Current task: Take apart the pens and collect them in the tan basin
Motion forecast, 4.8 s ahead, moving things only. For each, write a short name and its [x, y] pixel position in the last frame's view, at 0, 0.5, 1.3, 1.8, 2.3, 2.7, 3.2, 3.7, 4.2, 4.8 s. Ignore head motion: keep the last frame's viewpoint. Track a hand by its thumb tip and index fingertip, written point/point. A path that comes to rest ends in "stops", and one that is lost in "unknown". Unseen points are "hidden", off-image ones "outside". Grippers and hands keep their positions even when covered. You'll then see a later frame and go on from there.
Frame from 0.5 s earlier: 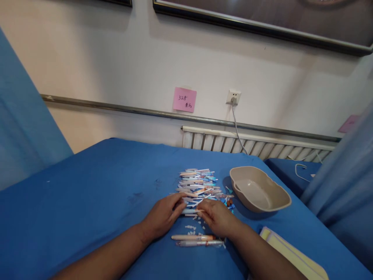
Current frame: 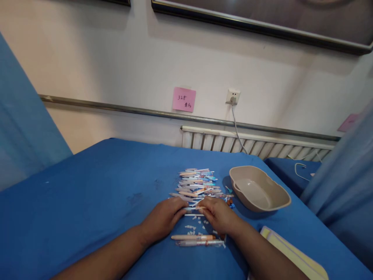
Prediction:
light blue pen: [194, 208] [186, 204] [178, 201] hidden hidden hidden hidden hidden hidden hidden
peach pen: [193, 237] [193, 237] [193, 237] [193, 237] [192, 236] [195, 216] [194, 214] [194, 213] [195, 212] [185, 200]
left hand: [186, 210]/[190, 205] [185, 208]/[191, 204] [178, 204]/[183, 201] [188, 218]/[191, 211] [185, 211]/[189, 210] [190, 218]/[191, 215] [188, 211]/[191, 211] [189, 217]/[194, 202] [189, 218]/[192, 209] [186, 205]/[189, 201]
right hand: [201, 210]/[198, 210] [209, 198]/[206, 198] [211, 208]/[208, 209] [205, 215]/[205, 207] [199, 246]/[196, 234] [200, 221]/[200, 221] [199, 217]/[200, 215] [200, 215]/[201, 213] [201, 214]/[202, 212] [205, 210]/[204, 209]

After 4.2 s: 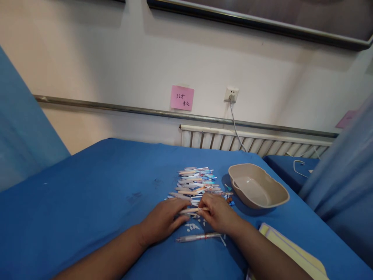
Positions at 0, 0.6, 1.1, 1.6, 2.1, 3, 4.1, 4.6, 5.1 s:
peach pen: [194, 210] [184, 199] [188, 214] [182, 207] hidden hidden hidden hidden hidden
translucent gray pen: [198, 237] [198, 237] [198, 237] [198, 237] [201, 235] [196, 214] [196, 213] hidden hidden
left hand: [188, 217]/[192, 208] [185, 204]/[188, 200] [191, 218]/[193, 215] [185, 210]/[183, 214] [189, 217]/[188, 214] [191, 217]/[193, 208] [186, 213]/[192, 202] [178, 203]/[185, 196] [187, 212]/[189, 203]
right hand: [200, 212]/[201, 210] [204, 208]/[203, 207] [199, 215]/[199, 213] [212, 200]/[214, 201] [200, 229]/[200, 220] [200, 219]/[198, 218] [200, 215]/[199, 214] [208, 208]/[207, 208] [208, 219]/[206, 218]

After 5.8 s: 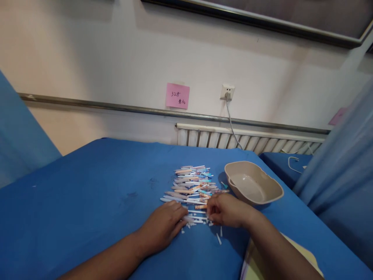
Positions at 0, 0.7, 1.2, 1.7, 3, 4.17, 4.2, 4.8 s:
left hand: [186, 222]/[188, 221] [187, 219]/[193, 216] [190, 210]/[191, 205] [156, 246]/[159, 237] [168, 148]/[175, 172] [193, 182]/[188, 193] [192, 186]/[186, 195] [177, 203]/[175, 208]
right hand: [213, 220]/[210, 219] [212, 216]/[207, 212] [201, 195]/[208, 199] outside/[277, 217] [243, 150]/[225, 170] [199, 178]/[200, 191] [199, 182]/[200, 194] [197, 213]/[188, 210]

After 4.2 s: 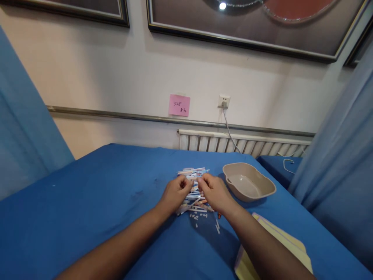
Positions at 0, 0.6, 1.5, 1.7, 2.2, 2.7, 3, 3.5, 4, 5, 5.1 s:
white pen refill: hidden hidden hidden [196, 209] [207, 181] [198, 188] [197, 188] [198, 187] [198, 187] [193, 200] [193, 200]
left hand: [193, 182]/[188, 191] [180, 199]/[178, 203] [178, 198]/[176, 202] [174, 195]/[172, 199] [181, 204]/[184, 191] [187, 219]/[191, 201] [184, 209]/[189, 198] [176, 181]/[178, 181] [175, 189]/[177, 190] [179, 195]/[180, 196] [179, 195]/[180, 197]
right hand: [199, 178]/[200, 189] [198, 208]/[189, 206] [206, 211]/[200, 213] [204, 207]/[201, 210] [208, 188]/[208, 192] [203, 191]/[202, 196] [202, 191]/[202, 197] [202, 191]/[202, 195] [203, 190]/[202, 194] [199, 200]/[199, 204] [199, 200]/[199, 204]

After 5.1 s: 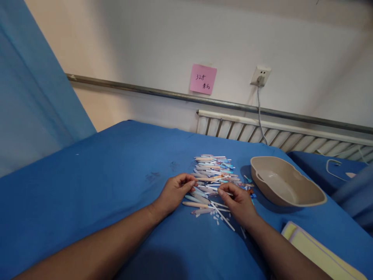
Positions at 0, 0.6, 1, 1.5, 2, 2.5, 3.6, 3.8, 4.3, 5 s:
white pen refill: [212, 189] [213, 188] [212, 190] [209, 198] [213, 191] [218, 183] [221, 184] stops
translucent pen barrel: [201, 212] [201, 212] [201, 212] [201, 212] [202, 209] [203, 207] [199, 188] stops
left hand: [198, 182]/[198, 183] [198, 182]/[197, 184] [200, 188]/[200, 189] [203, 195]/[201, 194] [208, 205]/[207, 194] [204, 214]/[202, 212] [202, 188]/[200, 192] [203, 189]/[199, 192] [204, 188]/[196, 189] [203, 188]/[196, 191]
right hand: [220, 191]/[219, 195] [220, 191]/[219, 195] [219, 193]/[217, 196] [215, 205]/[209, 203] [215, 213]/[201, 197] [224, 198]/[215, 183] [226, 194]/[219, 181] stops

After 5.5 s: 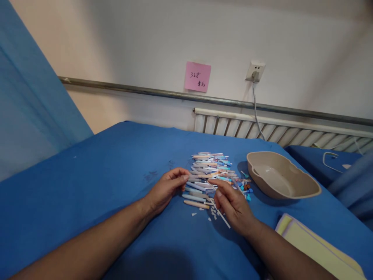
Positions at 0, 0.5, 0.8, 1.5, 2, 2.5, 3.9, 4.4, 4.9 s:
white pen refill: [213, 185] [212, 189] [208, 193] [209, 203] [212, 209] [219, 221] [197, 174] [198, 174] [198, 176]
translucent pen barrel: [190, 178] [192, 180] [194, 185] [202, 200] [204, 205] [206, 223] [190, 185] stops
left hand: [190, 177]/[190, 178] [191, 179]/[191, 179] [191, 181]/[191, 182] [209, 206]/[206, 202] [212, 213]/[207, 208] [212, 233]/[220, 230] [195, 182]/[198, 180] stops
right hand: [218, 194]/[209, 181] [216, 197]/[206, 186] [215, 197]/[205, 191] [214, 193]/[208, 196] [216, 194]/[206, 200] [238, 180]/[213, 188] [247, 172]/[244, 172] [238, 185]/[232, 184] [235, 199]/[235, 202]

